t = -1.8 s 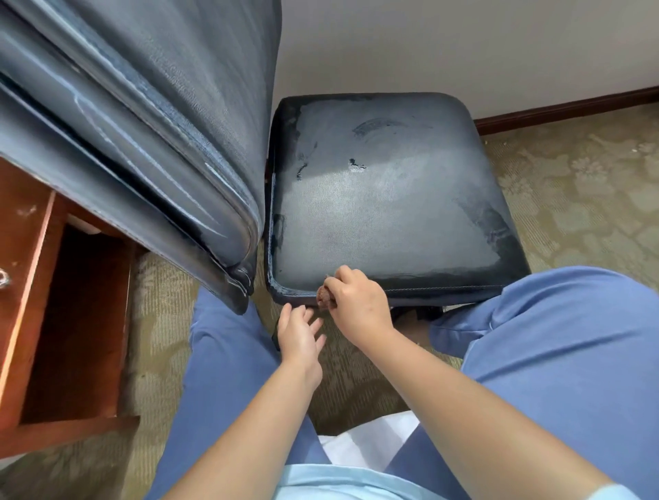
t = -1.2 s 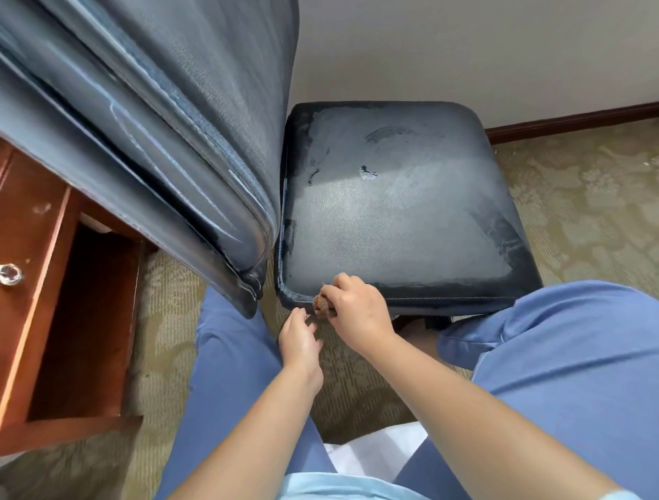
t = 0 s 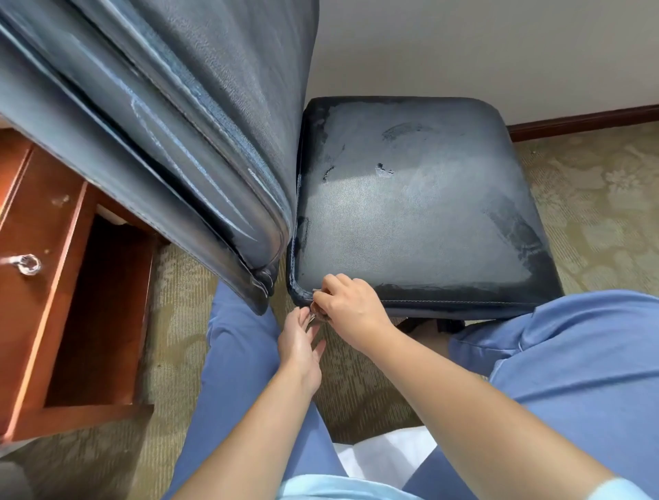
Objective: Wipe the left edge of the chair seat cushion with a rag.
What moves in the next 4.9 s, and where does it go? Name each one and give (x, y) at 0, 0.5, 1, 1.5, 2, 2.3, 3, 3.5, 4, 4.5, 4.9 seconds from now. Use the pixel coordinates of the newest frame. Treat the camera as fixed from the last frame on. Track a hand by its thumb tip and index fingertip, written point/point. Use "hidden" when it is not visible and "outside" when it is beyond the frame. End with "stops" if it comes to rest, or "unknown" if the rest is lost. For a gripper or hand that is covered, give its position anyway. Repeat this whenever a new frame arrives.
small brown rag: (318, 308) (324, 305) (320, 308) (297, 291) (294, 297) (292, 287) (297, 301) (299, 300) (299, 300) (321, 303) (301, 301)
left hand: (300, 310)/(313, 304) (297, 310)/(306, 302) (292, 309)/(303, 301) (288, 308)/(295, 302) (289, 306)/(299, 300) (286, 301)/(297, 295) (290, 306)/(301, 300) (291, 310)/(303, 304) (290, 310)/(302, 304) (297, 311)/(311, 304) (291, 307)/(305, 302)
right hand: (326, 303)/(329, 310) (336, 311)/(333, 300) (325, 309)/(316, 302) (305, 300)/(299, 287) (299, 297)/(291, 294) (294, 289)/(290, 284) (308, 304)/(299, 298) (310, 304)/(300, 301) (307, 305)/(297, 300) (337, 317)/(326, 310) (314, 311)/(298, 295)

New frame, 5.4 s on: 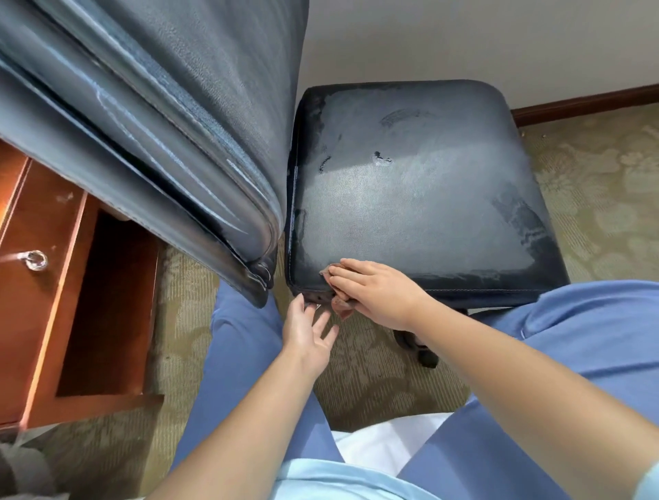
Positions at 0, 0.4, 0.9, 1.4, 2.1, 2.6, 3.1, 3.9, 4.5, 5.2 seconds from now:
small brown rag: (338, 296) (307, 278) (275, 253) (263, 218) (270, 199) (274, 184) (275, 183) (280, 167) (284, 166) (291, 156)
black leather swivel chair: (331, 169) (329, 161) (322, 148) (321, 142) (322, 140) (323, 140) (323, 139) (323, 131) (325, 128) (326, 123)
left hand: (306, 295)/(317, 287) (285, 268)/(304, 264) (260, 243)/(278, 246) (248, 230)/(263, 235) (258, 224)/(258, 222) (256, 218)/(250, 222) (272, 222)/(255, 208) (276, 212)/(258, 189) (283, 206)/(268, 176) (289, 203)/(273, 171)
right hand: (353, 308)/(336, 281) (310, 280)/(290, 256) (281, 253)/(260, 234) (268, 216)/(267, 210) (272, 201)/(274, 189) (275, 187)/(284, 179) (284, 186)/(282, 180) (287, 172)/(288, 164) (293, 172)/(295, 165) (297, 165)/(300, 157)

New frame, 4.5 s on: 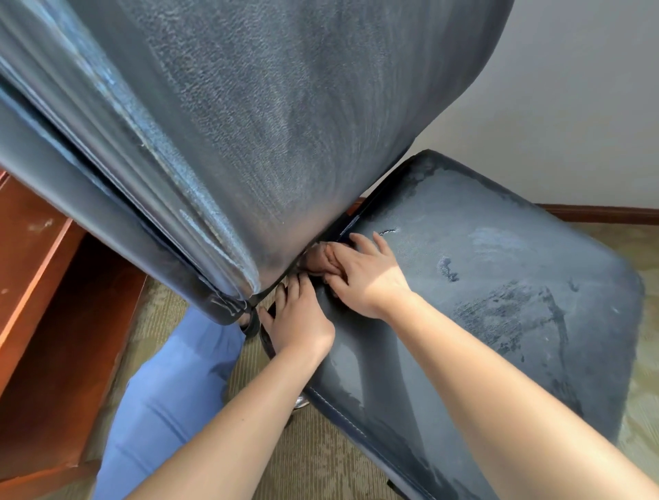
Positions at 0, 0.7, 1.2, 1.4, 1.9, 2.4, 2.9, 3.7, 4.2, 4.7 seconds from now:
small brown rag: (320, 259) (331, 247) (338, 237) (345, 229) (340, 234) (329, 245) (290, 292) (310, 405) (379, 485) outside
black leather swivel chair: (381, 225) (382, 218) (385, 210) (387, 204) (389, 204) (387, 212) (381, 231) (387, 250) (405, 266) (419, 270)
left hand: (307, 310)/(296, 263) (315, 306)/(304, 259) (318, 303)/(305, 254) (318, 305)/(305, 254) (312, 308)/(303, 255) (304, 316)/(298, 267) (253, 322)/(258, 312) (270, 364)/(294, 372) (318, 405)/(322, 389) (381, 439)/(324, 401)
right hand: (330, 270)/(333, 259) (337, 262)/(341, 249) (345, 252)/(353, 226) (346, 245)/(357, 217) (342, 250)/(347, 225) (330, 254)/(338, 245) (291, 303)/(284, 277) (333, 414)/(300, 398) outside/(377, 497) outside

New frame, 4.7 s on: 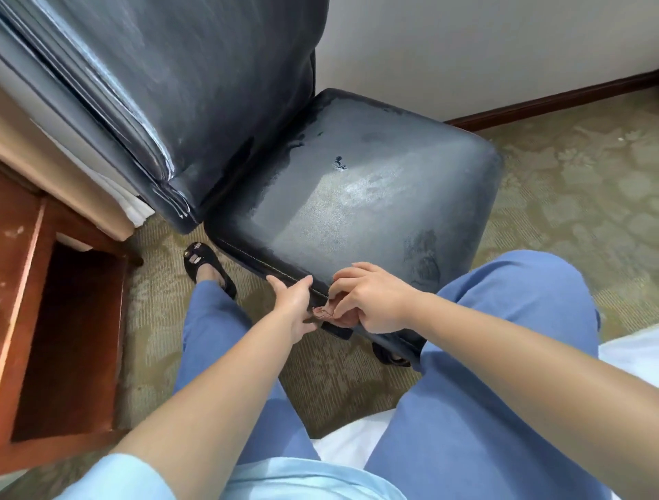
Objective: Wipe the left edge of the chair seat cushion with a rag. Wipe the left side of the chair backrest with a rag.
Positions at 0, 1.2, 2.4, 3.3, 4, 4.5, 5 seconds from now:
small brown rag: (338, 313) (354, 339) (222, 196) (86, 2) outside hidden hidden
black leather swivel chair: (297, 155) (299, 154) (262, 129) outside (165, 86) (109, 66) (36, 53)
left hand: (309, 278)/(269, 275) (304, 279)/(302, 293) (164, 210)/(173, 210) outside outside unknown
right hand: (352, 313)/(337, 320) (356, 334)/(352, 340) (237, 194)/(230, 195) outside outside unknown

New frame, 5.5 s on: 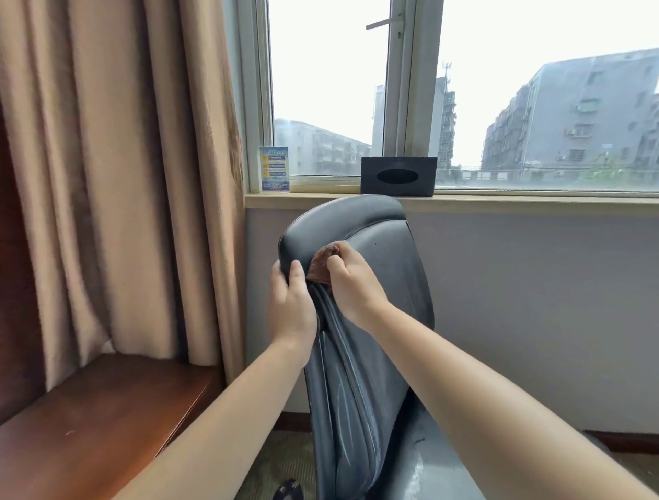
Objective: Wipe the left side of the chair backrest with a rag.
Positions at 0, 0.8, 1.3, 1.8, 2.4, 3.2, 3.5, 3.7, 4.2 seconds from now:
small brown rag: (321, 264) (332, 244) (326, 257) (323, 258) (322, 270) (336, 248) (345, 238) (338, 247) (348, 238)
black leather swivel chair: (376, 371) (390, 343) (387, 345) (389, 343) (390, 353) (388, 341) (389, 336) stops
left hand: (294, 261)/(287, 250) (298, 248)/(292, 239) (301, 246)/(309, 241) (300, 244)/(306, 240) (296, 244)/(302, 241) (295, 239)/(284, 228) (300, 238)/(278, 216) (302, 239)/(282, 216) (315, 238)/(303, 205)
right hand: (332, 257)/(319, 257) (325, 244)/(334, 242) (314, 261)/(314, 249) (309, 267)/(311, 253) (307, 271)/(307, 262) (325, 250)/(325, 242) (340, 240)/(336, 233) (330, 248)/(327, 243) (341, 236)/(335, 232)

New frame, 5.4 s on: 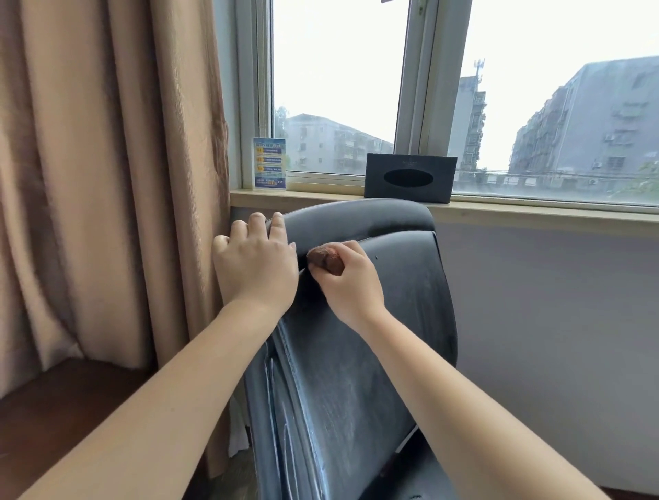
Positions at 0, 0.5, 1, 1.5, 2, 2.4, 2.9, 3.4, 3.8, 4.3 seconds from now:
small brown rag: (325, 259) (337, 258) (345, 250) (347, 251) (350, 256) (374, 233) (359, 242) (364, 248) (378, 239) (342, 245)
black leather swivel chair: (360, 387) (359, 378) (357, 374) (356, 371) (352, 370) (353, 365) (352, 363) (352, 361) (350, 357) (349, 364)
left hand: (287, 234)/(271, 201) (293, 238)/(270, 200) (294, 239)/(271, 201) (290, 249)/(267, 215) (288, 257)/(266, 226) (288, 257)/(266, 226) (290, 256)/(266, 224) (292, 258)/(265, 226) (291, 257)/(265, 227) (288, 253)/(267, 228)
right hand: (313, 258)/(310, 251) (324, 256)/(321, 248) (336, 248)/(329, 242) (339, 250)/(330, 244) (343, 256)/(336, 248) (362, 234)/(358, 229) (356, 242)/(349, 234) (354, 244)/(352, 238) (374, 239)/(368, 229) (341, 248)/(328, 237)

